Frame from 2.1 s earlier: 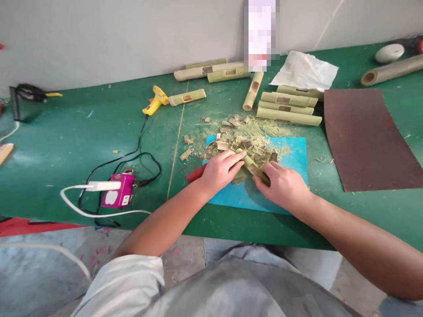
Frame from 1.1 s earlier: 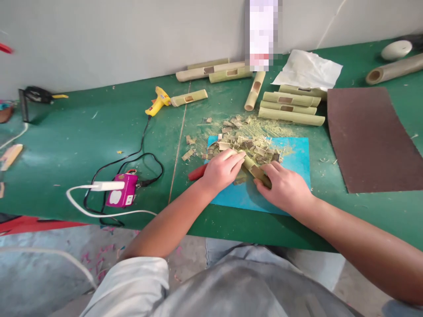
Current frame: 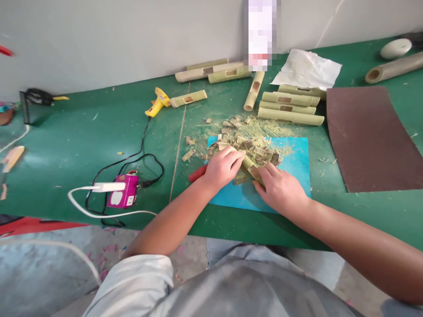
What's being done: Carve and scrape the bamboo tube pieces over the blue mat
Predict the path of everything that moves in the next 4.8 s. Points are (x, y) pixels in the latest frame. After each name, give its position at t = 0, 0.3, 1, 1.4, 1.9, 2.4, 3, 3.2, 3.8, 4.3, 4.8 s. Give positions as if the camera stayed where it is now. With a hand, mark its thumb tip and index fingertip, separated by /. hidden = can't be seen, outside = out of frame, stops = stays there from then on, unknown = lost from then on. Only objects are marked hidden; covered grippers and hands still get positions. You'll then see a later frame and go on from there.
left hand: (242, 156)/(245, 154) (242, 161)/(247, 157) (240, 160)/(243, 157) (243, 161)/(245, 158) (244, 160)/(245, 159) (243, 161)/(246, 160) (243, 161)/(245, 161) (244, 161)/(245, 162) (241, 165)/(244, 161) stops
right hand: (257, 180)/(259, 178) (257, 179)/(261, 178) (265, 177)/(267, 177) (256, 174)/(257, 168) (255, 172)/(255, 170) stops

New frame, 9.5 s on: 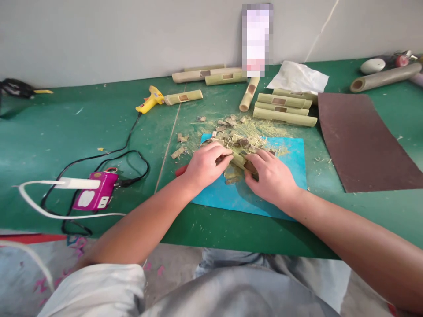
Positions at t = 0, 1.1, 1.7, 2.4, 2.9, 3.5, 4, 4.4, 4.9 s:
green bamboo tube with notch: (245, 164) (247, 166) (248, 167) (248, 166) (249, 167) (251, 170) stops
small dark sandpaper piece: (220, 159) (221, 159) (227, 168) (225, 167) (223, 166) hidden hidden hidden hidden
left hand: (232, 156)/(233, 154) (232, 155)/(234, 155) (236, 160)/(237, 161) (238, 162)/(238, 164) (235, 161)/(237, 158) (238, 163)/(239, 162) (239, 165)/(240, 165) (235, 161)/(237, 160) (238, 165)/(240, 164)
right hand: (249, 170)/(246, 164) (252, 174)/(249, 165) (250, 174)/(247, 162) (250, 174)/(249, 165) (252, 175)/(254, 166) (254, 178)/(261, 180) stops

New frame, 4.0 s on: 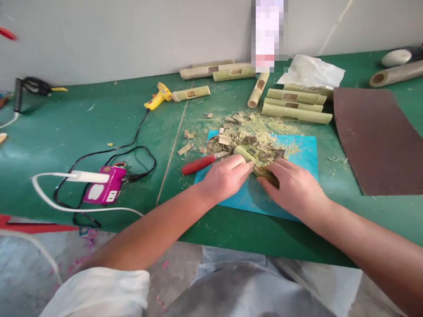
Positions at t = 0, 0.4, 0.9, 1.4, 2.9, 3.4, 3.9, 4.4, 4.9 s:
small dark sandpaper piece: hidden hidden hidden hidden hidden hidden hidden (228, 158) (238, 165)
left hand: (246, 162)/(247, 162) (243, 158)/(245, 157) (246, 162)/(248, 161) (247, 164)/(248, 163) (245, 161)/(246, 160) (245, 163)/(248, 161) (247, 164)/(249, 163) (240, 152)/(243, 149) (248, 158)/(252, 156)

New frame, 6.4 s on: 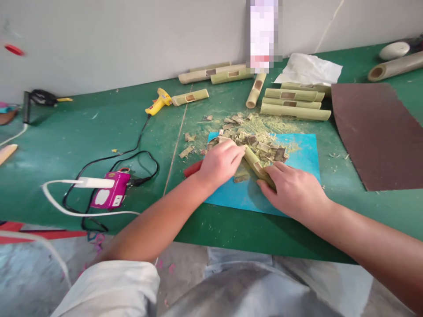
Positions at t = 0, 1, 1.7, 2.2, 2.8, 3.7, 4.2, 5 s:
left hand: (247, 157)/(248, 157) (246, 155)/(248, 153) (247, 162)/(250, 159) (250, 167)/(252, 163) (248, 164)/(251, 162) (250, 169)/(250, 168) stops

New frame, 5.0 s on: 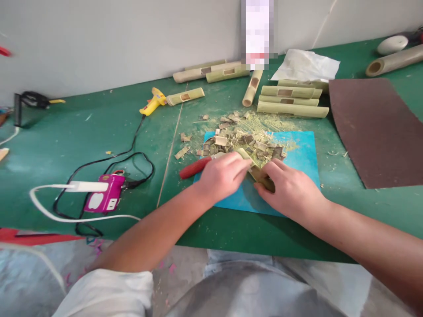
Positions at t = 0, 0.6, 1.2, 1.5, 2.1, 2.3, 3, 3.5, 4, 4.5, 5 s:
left hand: (249, 165)/(250, 163) (246, 160)/(246, 159) (247, 163)/(249, 160) (246, 160)/(247, 160) (246, 161)/(247, 159) (243, 157)/(244, 157) (247, 159)/(247, 158) (247, 160)/(249, 158) (248, 161)/(249, 157) (247, 160)/(249, 158) (246, 160)/(246, 159)

